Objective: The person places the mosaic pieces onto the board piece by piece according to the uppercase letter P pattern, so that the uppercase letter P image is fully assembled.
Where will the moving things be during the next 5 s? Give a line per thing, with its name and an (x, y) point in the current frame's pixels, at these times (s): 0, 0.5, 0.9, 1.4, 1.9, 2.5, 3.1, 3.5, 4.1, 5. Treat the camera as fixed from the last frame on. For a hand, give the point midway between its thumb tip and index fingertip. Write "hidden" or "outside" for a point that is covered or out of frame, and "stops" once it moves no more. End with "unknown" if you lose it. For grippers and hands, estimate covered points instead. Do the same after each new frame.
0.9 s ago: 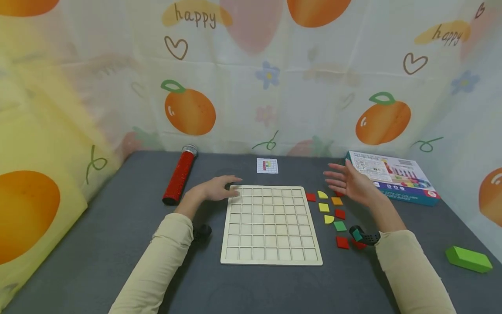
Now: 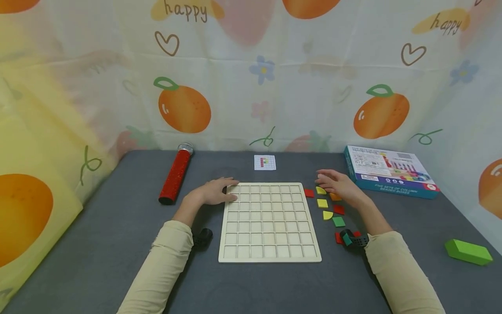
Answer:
yellow quarter-circle tile: (321, 190) (320, 189) (319, 189) (321, 189) (320, 189) (318, 184) (307, 184) (294, 187) (284, 191) (279, 193)
right hand: (313, 174) (312, 184) (312, 185) (311, 185) (311, 185) (311, 183) (300, 183) (289, 186) (279, 189) (274, 191)

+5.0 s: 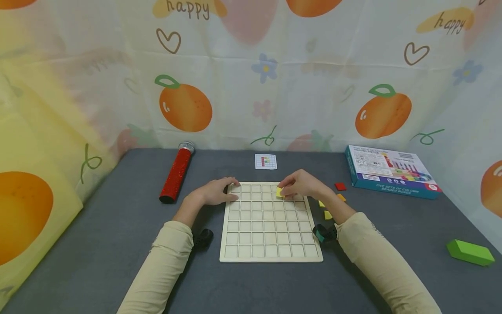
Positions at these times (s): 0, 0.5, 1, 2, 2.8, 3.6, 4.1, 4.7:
right hand: (276, 190) (273, 192) (271, 193) (272, 189) (291, 172) (319, 171) (328, 176) (331, 192)

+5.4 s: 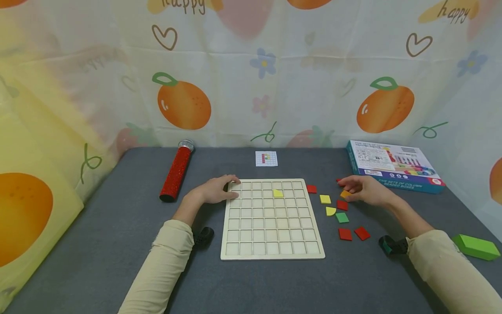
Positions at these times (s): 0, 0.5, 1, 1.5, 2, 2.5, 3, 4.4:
orange square tile: (345, 194) (346, 190) (333, 182) (316, 179) (301, 180) (289, 185) (280, 188) (268, 193)
right hand: (337, 191) (337, 189) (326, 182) (309, 179) (295, 179) (285, 183) (275, 185) (263, 188)

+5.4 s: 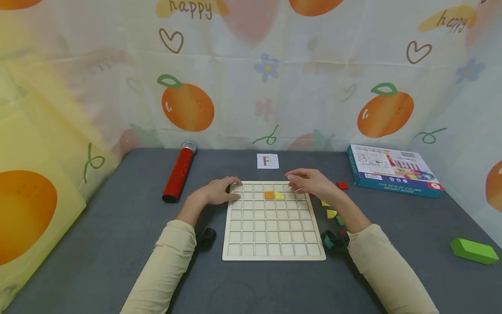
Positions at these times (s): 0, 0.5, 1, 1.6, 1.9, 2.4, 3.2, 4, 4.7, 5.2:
yellow square tile: (325, 203) (325, 203) (325, 203) (325, 202) (326, 201) (326, 201) (325, 190) (317, 188) (309, 193) (308, 194)
right hand: (283, 176) (303, 172) (313, 181) (312, 196) (314, 198) (315, 197) (316, 193) (309, 186) (303, 190) (302, 192)

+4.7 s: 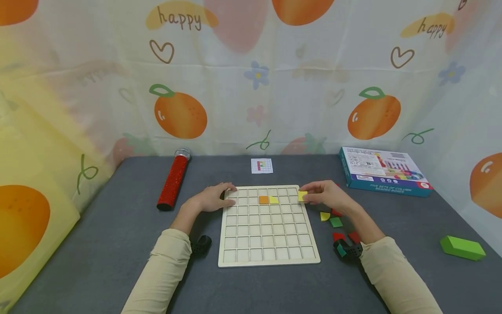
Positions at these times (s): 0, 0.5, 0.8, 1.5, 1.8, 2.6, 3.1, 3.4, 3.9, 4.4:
yellow square tile: (302, 196) (300, 197) (300, 198) (295, 200) (292, 201) (279, 204) (277, 206) stops
right hand: (297, 194) (295, 195) (294, 195) (289, 199) (286, 200) (274, 202) stops

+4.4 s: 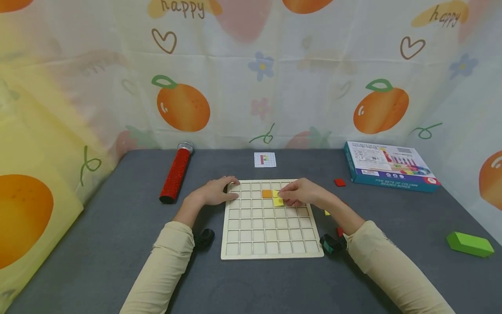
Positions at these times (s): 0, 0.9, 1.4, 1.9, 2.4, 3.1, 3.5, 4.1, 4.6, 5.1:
yellow quarter-circle tile: (327, 213) (327, 213) (327, 213) (327, 213) (327, 210) (324, 203) (324, 203) (317, 193) (313, 190) (306, 190)
right hand: (275, 195) (283, 187) (296, 190) (308, 197) (315, 205) (316, 201) (316, 200) (312, 193) (305, 190) (299, 190)

